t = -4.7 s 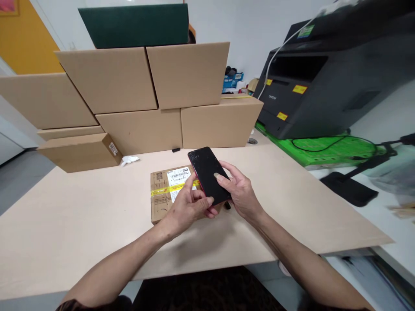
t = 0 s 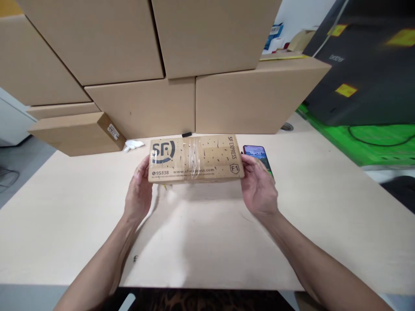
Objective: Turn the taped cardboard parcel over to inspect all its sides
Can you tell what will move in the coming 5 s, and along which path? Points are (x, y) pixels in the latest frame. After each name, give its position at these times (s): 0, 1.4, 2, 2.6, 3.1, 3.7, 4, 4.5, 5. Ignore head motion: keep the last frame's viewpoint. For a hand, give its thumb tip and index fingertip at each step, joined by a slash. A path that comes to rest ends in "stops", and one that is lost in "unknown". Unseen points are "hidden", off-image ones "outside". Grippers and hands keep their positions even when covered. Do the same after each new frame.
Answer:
cardboard parcel with yellow tape: (196, 160) (197, 161) (200, 184) (190, 163) (195, 166) (200, 173) (196, 171) (190, 179) (205, 162)
left hand: (140, 167)/(155, 160) (149, 169)/(159, 164) (173, 209)/(155, 176) (171, 188)/(161, 156) (148, 190)/(168, 160) (175, 196)/(158, 157) (178, 194)/(166, 159) (153, 192)/(153, 160) (175, 200)/(169, 166)
right hand: (255, 161)/(242, 157) (248, 158)/(237, 158) (249, 154)/(233, 155) (218, 170)/(213, 180) (244, 166)/(222, 160) (237, 168)/(225, 158) (234, 165)/(222, 158) (257, 183)/(246, 153) (245, 182)/(237, 158)

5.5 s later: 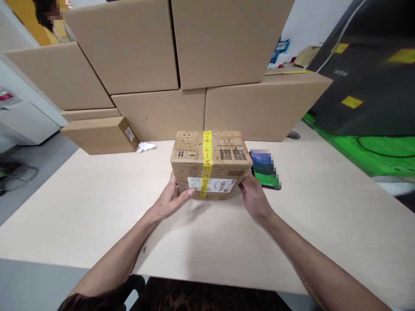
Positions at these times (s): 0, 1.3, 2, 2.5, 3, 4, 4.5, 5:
cardboard parcel with yellow tape: (211, 164) (207, 164) (207, 169) (225, 179) (210, 179) (207, 175) (199, 191) (202, 170)
left hand: (192, 189)/(189, 162) (185, 184)/(181, 160) (189, 190)/(183, 164) (199, 206)/(197, 173) (185, 181)/(187, 163) (187, 179)/(185, 160) (168, 168)/(160, 154) (176, 177)/(170, 147)
right hand: (240, 169)/(227, 161) (236, 172)/(227, 159) (219, 198)/(240, 159) (233, 212)/(262, 149) (219, 200)/(227, 155) (221, 197)/(219, 164) (222, 218)/(211, 168) (220, 211)/(239, 165)

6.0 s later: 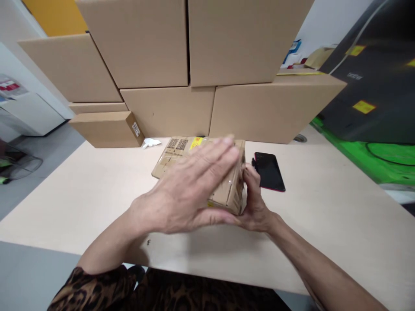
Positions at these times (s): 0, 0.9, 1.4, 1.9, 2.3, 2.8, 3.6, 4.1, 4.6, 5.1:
cardboard parcel with yellow tape: (204, 171) (226, 168) (213, 170) (235, 147) (224, 156) (217, 162) (222, 158) (205, 150) (226, 165) (225, 142)
left hand: (236, 232)/(245, 151) (202, 218)/(198, 163) (170, 166)/(190, 154) (188, 189)/(175, 146) (191, 190)/(171, 145) (189, 186)/(172, 146) (180, 180)/(182, 153) (189, 173)/(185, 155) (187, 168)/(208, 178) (204, 194)/(202, 162)
right hand: (220, 210)/(244, 174) (249, 165)/(237, 157) (255, 177)/(249, 152) (268, 169)/(245, 164) (278, 157)/(248, 154) (286, 167)/(265, 149) (258, 166)/(246, 160) (252, 175)/(247, 158) (260, 177)/(263, 150) (282, 172)/(276, 147)

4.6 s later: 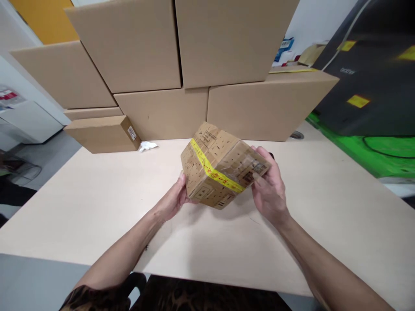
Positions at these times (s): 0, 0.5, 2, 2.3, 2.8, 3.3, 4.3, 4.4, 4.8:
cardboard parcel with yellow tape: (222, 166) (219, 143) (223, 156) (207, 168) (209, 159) (214, 179) (223, 162) (219, 159) (221, 145)
left hand: (182, 171)/(205, 180) (200, 196)/(198, 164) (180, 203)/(160, 152) (185, 183)/(166, 147) (179, 178)/(176, 152) (177, 177)/(177, 152) (199, 190)/(197, 168) (197, 188)/(195, 167) (190, 185)/(181, 157)
right hand: (255, 177)/(258, 149) (277, 172)/(271, 146) (290, 166)/(269, 146) (248, 167)/(240, 155) (258, 166)/(245, 155) (248, 163)/(240, 155) (246, 192)/(257, 155) (253, 180)/(259, 147) (269, 174)/(254, 153)

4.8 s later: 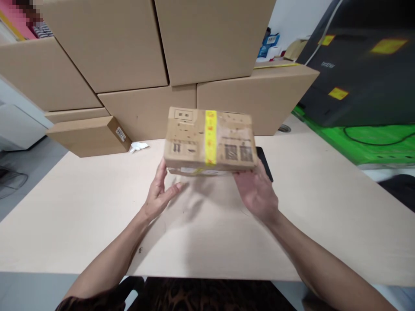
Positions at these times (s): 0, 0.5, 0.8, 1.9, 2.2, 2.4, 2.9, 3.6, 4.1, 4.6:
cardboard parcel with yellow tape: (209, 142) (201, 175) (204, 174) (196, 160) (205, 165) (209, 179) (206, 171) (193, 157) (206, 160) (207, 178)
left hand: (182, 184)/(172, 156) (166, 167)/(162, 152) (146, 165)/(159, 161) (173, 185)/(157, 147) (155, 168)/(171, 159) (167, 164)/(168, 159) (164, 167)/(151, 150) (148, 180)/(146, 151) unknown
right hand: (256, 168)/(241, 148) (241, 155)/(232, 161) (262, 152)/(237, 156) (247, 154)/(243, 147) (264, 151)/(249, 147) (256, 151)/(249, 152) (248, 158)/(243, 142) (234, 160)/(226, 153) (251, 152)/(233, 150) (239, 154)/(233, 155)

